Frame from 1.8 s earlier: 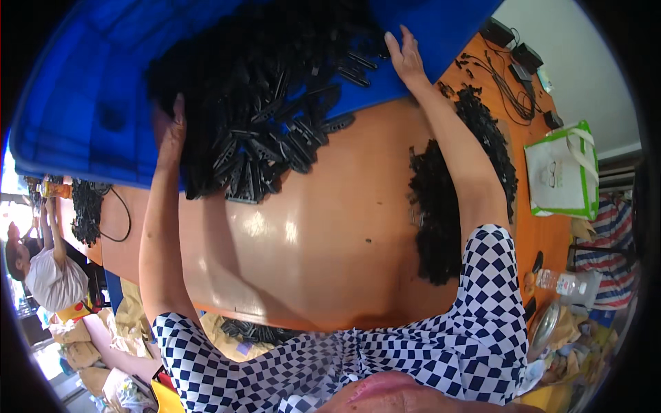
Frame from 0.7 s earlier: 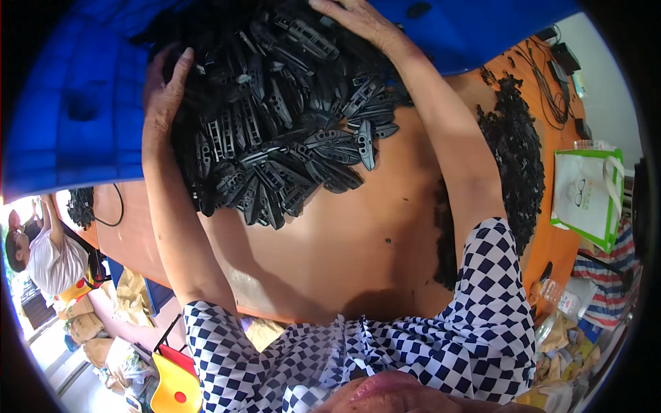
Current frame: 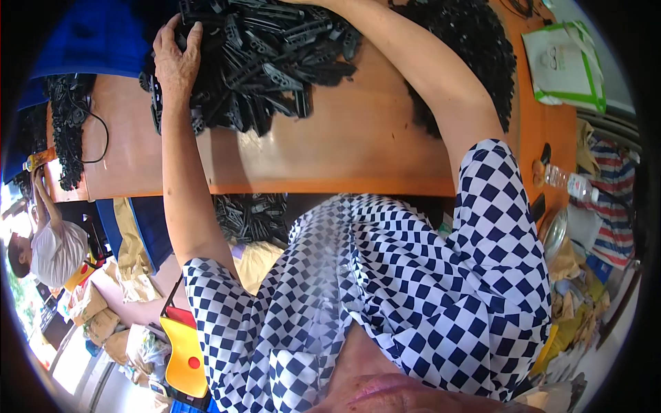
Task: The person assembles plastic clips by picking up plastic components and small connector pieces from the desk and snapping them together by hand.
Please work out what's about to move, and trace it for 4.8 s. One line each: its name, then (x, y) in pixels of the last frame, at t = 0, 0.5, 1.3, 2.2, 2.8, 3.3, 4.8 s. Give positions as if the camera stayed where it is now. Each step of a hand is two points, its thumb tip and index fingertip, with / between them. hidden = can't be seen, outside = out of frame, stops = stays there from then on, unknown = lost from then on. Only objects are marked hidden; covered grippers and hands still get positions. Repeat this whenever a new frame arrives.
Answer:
pile of black plastic clip bodies: (253, 57) (229, 77) (221, 92) stops
black plastic clip body: hidden hidden (332, 61) (347, 107) (351, 106) (355, 122) hidden
small black connector piece: hidden hidden (404, 91) (361, 107) hidden hidden hidden
left hand: (208, 21)/(185, 10) (301, 58)/(304, 42) (342, 76)/(332, 63) (343, 112)/(346, 91) (352, 115)/(352, 92) (362, 141)/(358, 104) (277, 71)/(264, 62)
right hand: outside (387, 64)/(397, 56) (412, 89)/(411, 83) (370, 120)/(369, 118) (362, 123)/(366, 122) (358, 132)/(362, 115) (386, 91)/(390, 90)

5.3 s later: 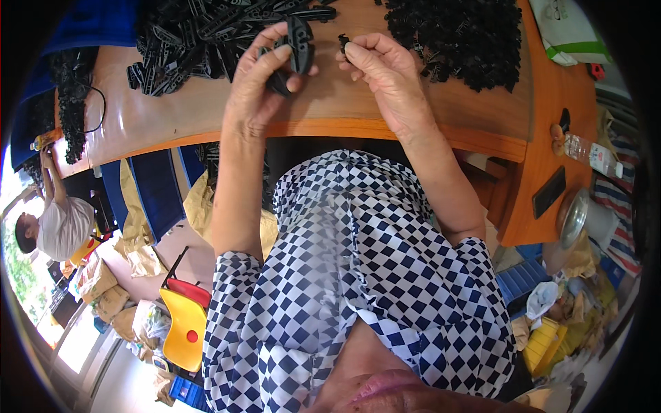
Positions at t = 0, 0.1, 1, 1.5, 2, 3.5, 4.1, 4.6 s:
black plastic clip body: (299, 44) (311, 54) (325, 65) (338, 72) (325, 102) hidden hidden hidden
black plastic clip body: (277, 78) (289, 86) (299, 92) (316, 97) (302, 128) hidden (277, 195) (258, 184)
small black connector piece: hidden hidden hidden hidden hidden (427, 62) (320, 69) (327, 74)
left hand: (284, 48)/(291, 28) (294, 59)/(305, 35) (326, 83)/(318, 48) (347, 98)/(332, 54) (327, 127)/(314, 83) (244, 63)/(226, 57) (275, 191)/(275, 180) (264, 180)/(255, 185)
right hand: (350, 49)/(346, 48) (347, 50)/(342, 49) (336, 67)/(338, 66) (337, 78)/(330, 62) (331, 107)/(329, 90) (428, 69)/(431, 61) (323, 77)/(322, 69) (331, 83)/(330, 75)

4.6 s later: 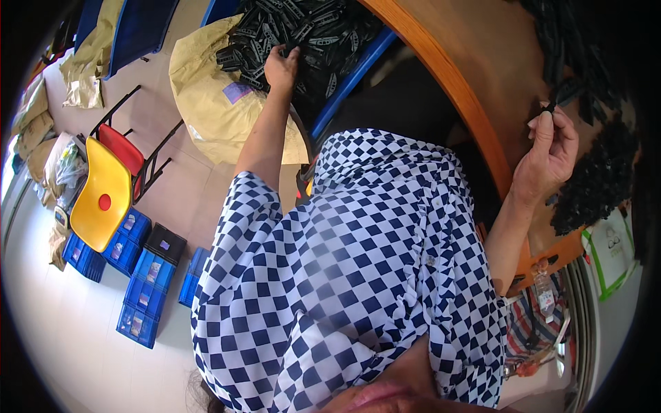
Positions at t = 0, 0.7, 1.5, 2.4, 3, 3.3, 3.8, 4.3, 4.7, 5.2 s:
black plastic clip body: (286, 52) (296, 94) (291, 88) (328, 80) (322, 83) (326, 97) (347, 118) (345, 110) (326, 72) (399, 128)
small black connector piece: (548, 107) (545, 101) (543, 102) (542, 99) (547, 93) (452, 144) (438, 124) (429, 111) (423, 104) (463, 134)
black plastic clip body: hidden (305, 77) (299, 65) (346, 52) (341, 58) (353, 71) (385, 99) (379, 93) (358, 51) hidden
left hand: (298, 51)/(280, 50) (295, 81)/(302, 64) (293, 72)/(294, 61) (335, 59)/(345, 57) (326, 67)/(336, 59) (335, 82)/(348, 73) (369, 107)/(377, 97) (366, 101)/(372, 86) (346, 56)/(352, 49) (425, 124)/(425, 119)
right hand: (542, 114)/(549, 111) (541, 107)/(547, 105) (539, 108)/(546, 105) (538, 106)/(545, 102) (542, 99)/(550, 90) (474, 135)/(454, 125) (387, 110)/(379, 88) (385, 93)/(376, 86) (425, 85)/(410, 67) (463, 135)/(466, 113)

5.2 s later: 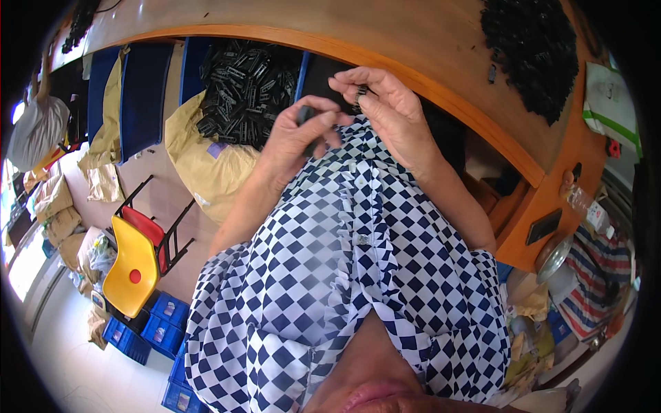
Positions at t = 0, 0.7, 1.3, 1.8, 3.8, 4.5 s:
black plastic clip body: (307, 126) (372, 75) (406, 63) (409, 62) hidden hidden
small black connector piece: (360, 95) (411, 83) (430, 71) hidden hidden hidden
black plastic clip body: hidden hidden hidden hidden (442, 15) (461, 49)
black plastic clip body: hidden outside outside outside (388, 42) (404, 73)
small black connector piece: hidden hidden hidden hidden (475, 72) (448, 53)
left hand: (327, 109)/(330, 107) (374, 45)/(396, 57) (390, 48)/(414, 36) (403, 59)/(417, 35) (412, 15)/(418, 8) (427, 59)/(437, 39)
right hand: (362, 95)/(348, 75) (414, 97)/(413, 92) (432, 81)/(433, 77) (412, 75)/(415, 72) (476, 82)/(474, 80) (456, 64)/(450, 57)

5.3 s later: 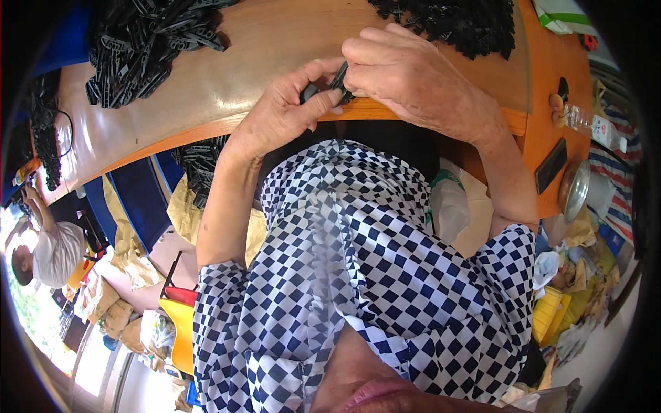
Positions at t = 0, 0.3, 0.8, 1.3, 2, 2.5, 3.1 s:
black plastic clip body: (340, 81) (347, 78) (347, 50) (315, 36) (267, 19) stops
black plastic clip body: (310, 95) (321, 91) (318, 90) (285, 65) (234, 35) stops
left hand: (340, 95)/(348, 69) (353, 95)/(355, 64) (349, 80)/(326, 31) (289, 86)/(290, 66) outside (335, 21)/outside (339, 35)/(336, 4)
right hand: (363, 91)/(368, 83) (362, 77)/(364, 67) (339, 60)/(323, 49) (417, 34)/(413, 20) (414, 20)/(415, 15) (382, 23)/(379, 13) (359, 28)/(355, 26)

